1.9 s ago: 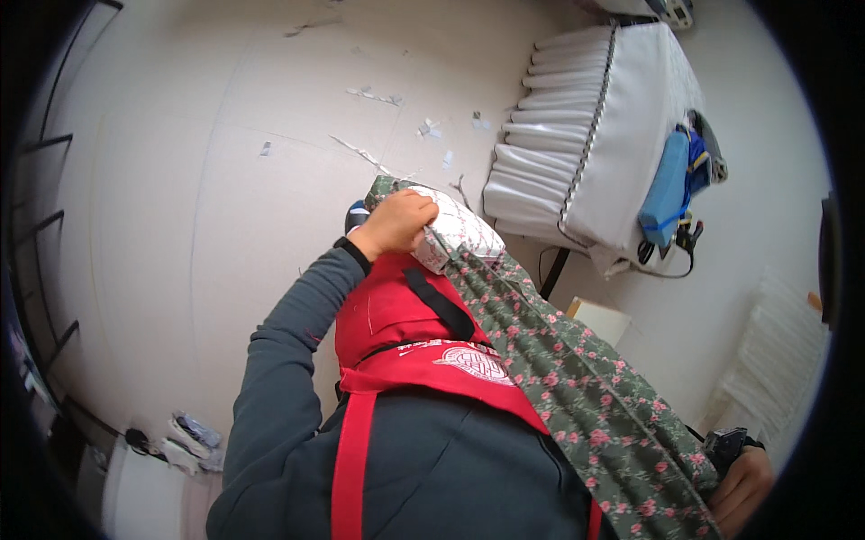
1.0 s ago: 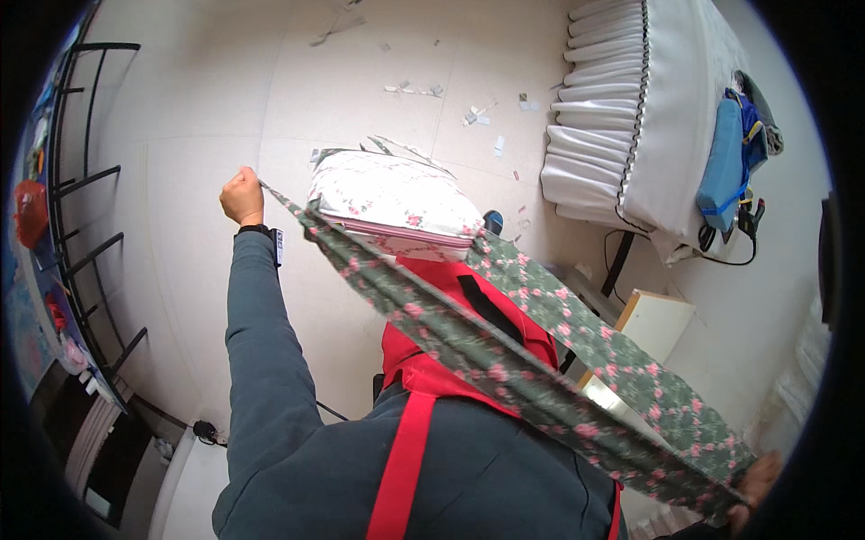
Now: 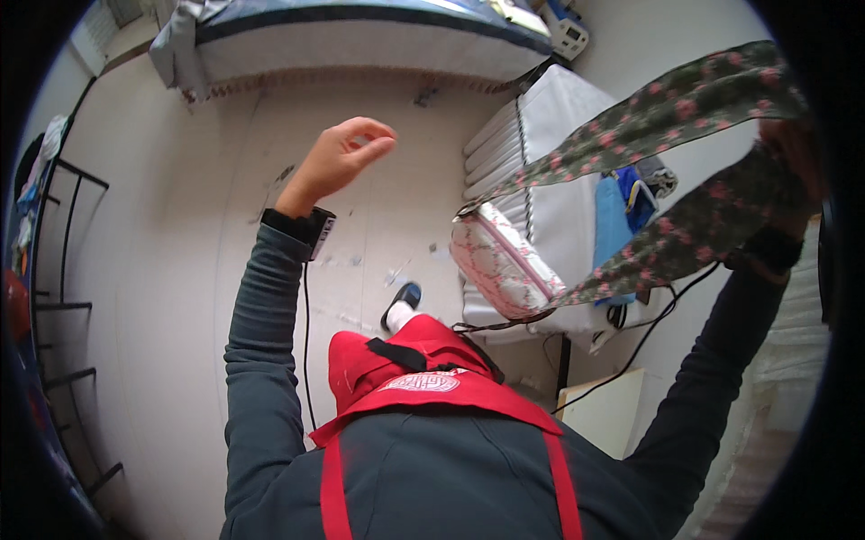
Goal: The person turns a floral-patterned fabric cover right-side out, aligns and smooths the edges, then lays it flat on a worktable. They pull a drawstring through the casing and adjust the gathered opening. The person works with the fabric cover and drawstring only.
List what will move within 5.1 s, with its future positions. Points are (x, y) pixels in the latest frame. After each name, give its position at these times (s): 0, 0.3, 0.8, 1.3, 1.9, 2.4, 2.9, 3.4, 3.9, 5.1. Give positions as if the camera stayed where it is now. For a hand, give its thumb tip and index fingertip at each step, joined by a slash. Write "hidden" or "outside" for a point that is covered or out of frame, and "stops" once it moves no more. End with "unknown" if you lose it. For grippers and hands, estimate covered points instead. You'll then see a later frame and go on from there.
floral quilted fabric bag with green drawstring strap: (506, 263) (564, 303) (537, 343) (557, 426) (433, 340) (381, 281) (366, 280) (356, 279) (350, 268) (346, 274)
left hand: (389, 149)/(388, 138) (594, 214)/(623, 134) (630, 141)/(627, 129) (781, 435)/(795, 390) (101, 44)/(112, 43) (181, 155)/(182, 137) (359, 195)/(372, 183) (350, 165)/(365, 166) (297, 198)/(309, 180) (190, 232)/(191, 230)

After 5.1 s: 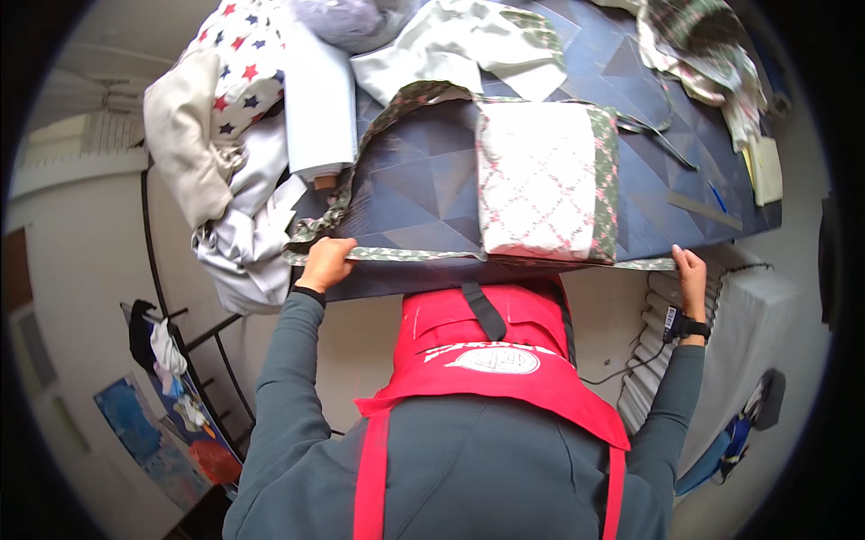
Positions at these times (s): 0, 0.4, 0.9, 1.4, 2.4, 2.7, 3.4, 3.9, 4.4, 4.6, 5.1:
floral quilted fabric bag with green drawstring strap: (546, 180) (550, 173) (529, 174) (499, 172) (522, 171) (529, 174) (492, 153) (521, 151) (534, 157) (534, 157) (531, 164)
left hand: (349, 255)/(349, 252) (355, 264)/(357, 261) (451, 263)/(454, 261) (429, 264)/(432, 262) (380, 113)/(381, 105) (375, 134)/(372, 132) (308, 152)/(303, 127) (293, 239)/(293, 236) (349, 251)/(322, 230) (469, 264)/(459, 230) (469, 258)/(470, 259)
right hand: (675, 244)/(678, 266) (694, 223)/(701, 240) (690, 205)/(697, 220) (696, 173)/(702, 186) (603, 52)/(616, 69) (602, 54)/(627, 65) (571, 71)/(567, 48) (505, 199)/(495, 179) (633, 188)/(623, 164) (652, 244)/(641, 209) (640, 230)/(647, 224)

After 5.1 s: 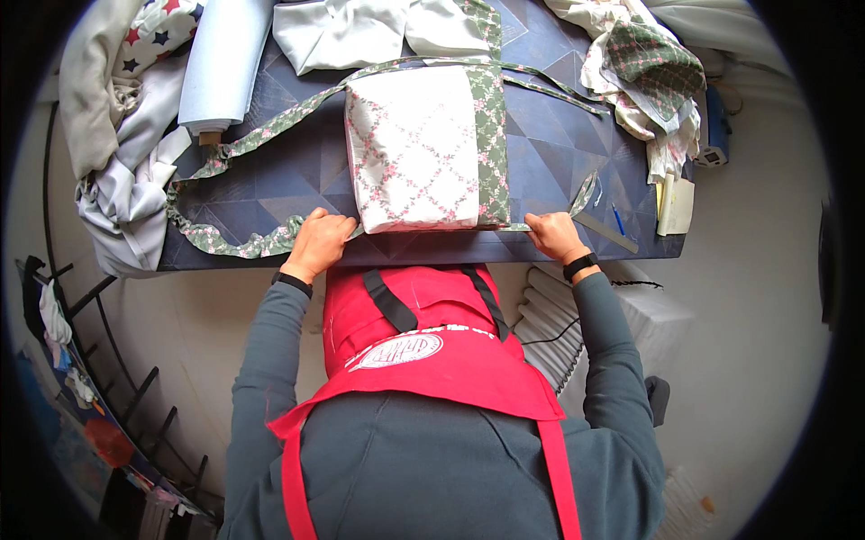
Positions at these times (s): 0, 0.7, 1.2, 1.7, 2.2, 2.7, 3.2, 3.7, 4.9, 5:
floral quilted fabric bag with green drawstring strap: (426, 148) (392, 161) (411, 154) (418, 151) (413, 142) (408, 140) (414, 137) (418, 134) (436, 122) (438, 119)
left hand: (343, 234)/(344, 235) (325, 228)/(323, 229) (354, 239)/(356, 232) (208, 246)/(208, 229) (294, 253)/(293, 217) (280, 245)/(281, 246) (346, 246)/(344, 244) (263, 263)/(266, 260) (156, 263)/(156, 249) (137, 255)/(136, 239)
right hand: (526, 232)/(536, 228) (445, 259)/(462, 255) (386, 255)/(388, 221) (399, 239)/(404, 237) (402, 243)/(407, 239) (391, 239)/(388, 236) (402, 233)/(395, 228) (403, 232)/(396, 228) (440, 225)/(432, 220) (445, 222)/(437, 217)

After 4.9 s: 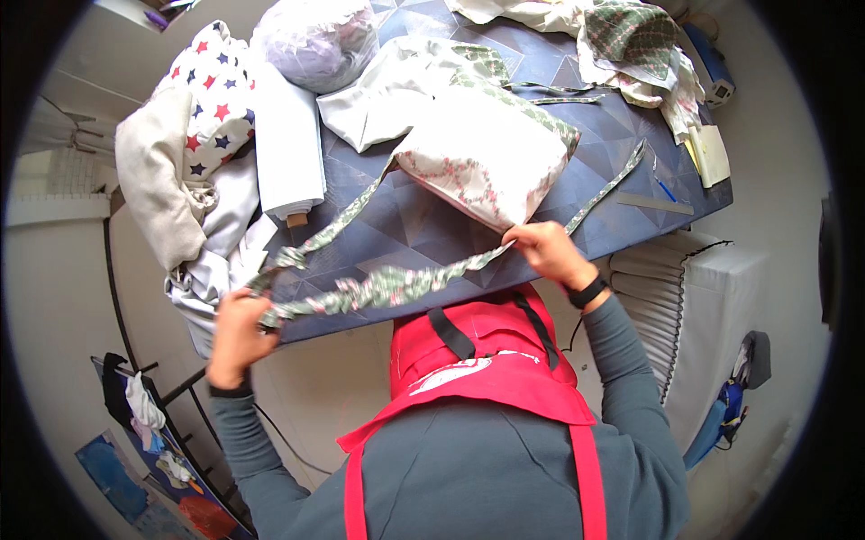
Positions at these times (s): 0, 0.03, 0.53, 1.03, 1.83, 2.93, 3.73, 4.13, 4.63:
floral quilted fabric bag with green drawstring strap: (487, 155) (487, 151) (533, 378) (529, 461) (468, 410) (557, 428) (540, 169) stops
left hand: (270, 328)/(269, 315) (252, 319)/(251, 304) unknown
right hand: (518, 242)/(510, 239) (521, 236)/(513, 234) (562, 289)/(545, 287) (532, 382)/(524, 387) (504, 404)/(482, 396) (584, 292)/(574, 289) (513, 249)/(515, 245) (512, 249)/(515, 247) (514, 243)/(512, 239)

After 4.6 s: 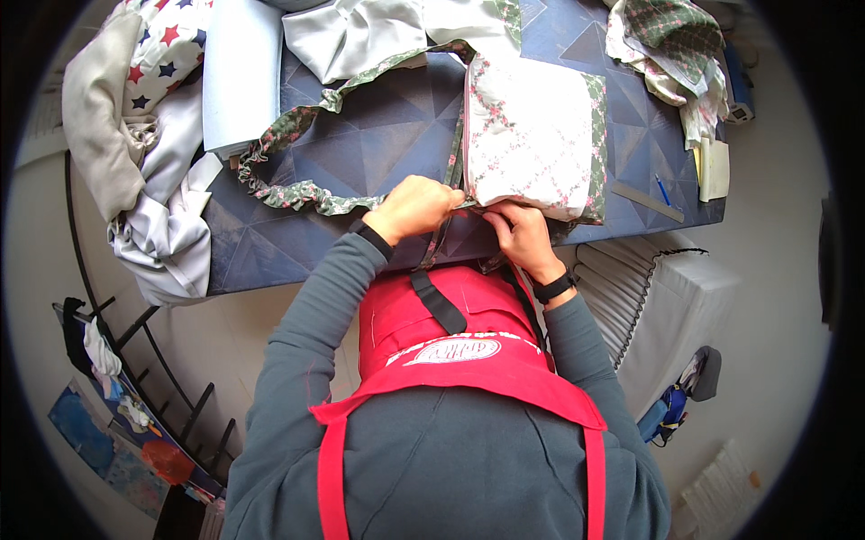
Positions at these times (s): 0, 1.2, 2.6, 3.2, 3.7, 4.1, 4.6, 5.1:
floral quilted fabric bag with green drawstring strap: (534, 139) (514, 134) (579, 226) (561, 242) (550, 245) (566, 267) (583, 249) (577, 226)
left hand: (454, 211)/(443, 204) (557, 166)/(546, 174) (357, 140)/(415, 157) outside unknown
right hand: (490, 215)/(488, 209) (551, 211)/(542, 198) (702, 203)/(666, 212) (708, 31)/outside unknown

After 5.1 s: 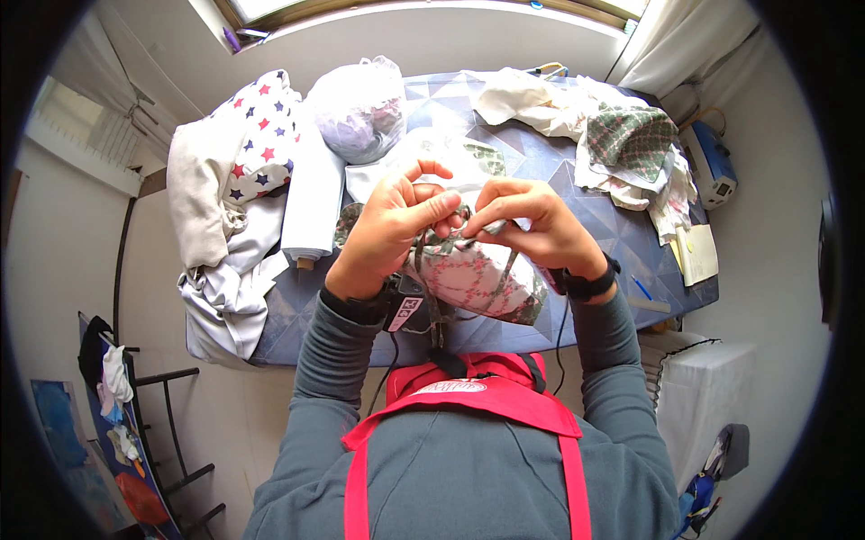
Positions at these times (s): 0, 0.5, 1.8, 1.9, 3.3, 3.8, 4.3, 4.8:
floral quilted fabric bag with green drawstring strap: (476, 270) (468, 265) (485, 271) (487, 272) (537, 268) (509, 257) (559, 263) (641, 277)
left hand: (448, 188)/(450, 173) (409, 205)/(416, 203) (463, 216)/(453, 208) (470, 222)/(462, 215) (569, 247)/(567, 228) (570, 293)/(591, 250) (663, 336)/(688, 290) (701, 300)/(695, 301)
right hand: (484, 238)/(470, 233) (488, 232)/(475, 225) (528, 166)/(511, 173) (529, 161)/(509, 166) (620, 290)/(619, 289) (691, 318)/(689, 314) (687, 316)/(682, 308) (704, 323)/(703, 312)

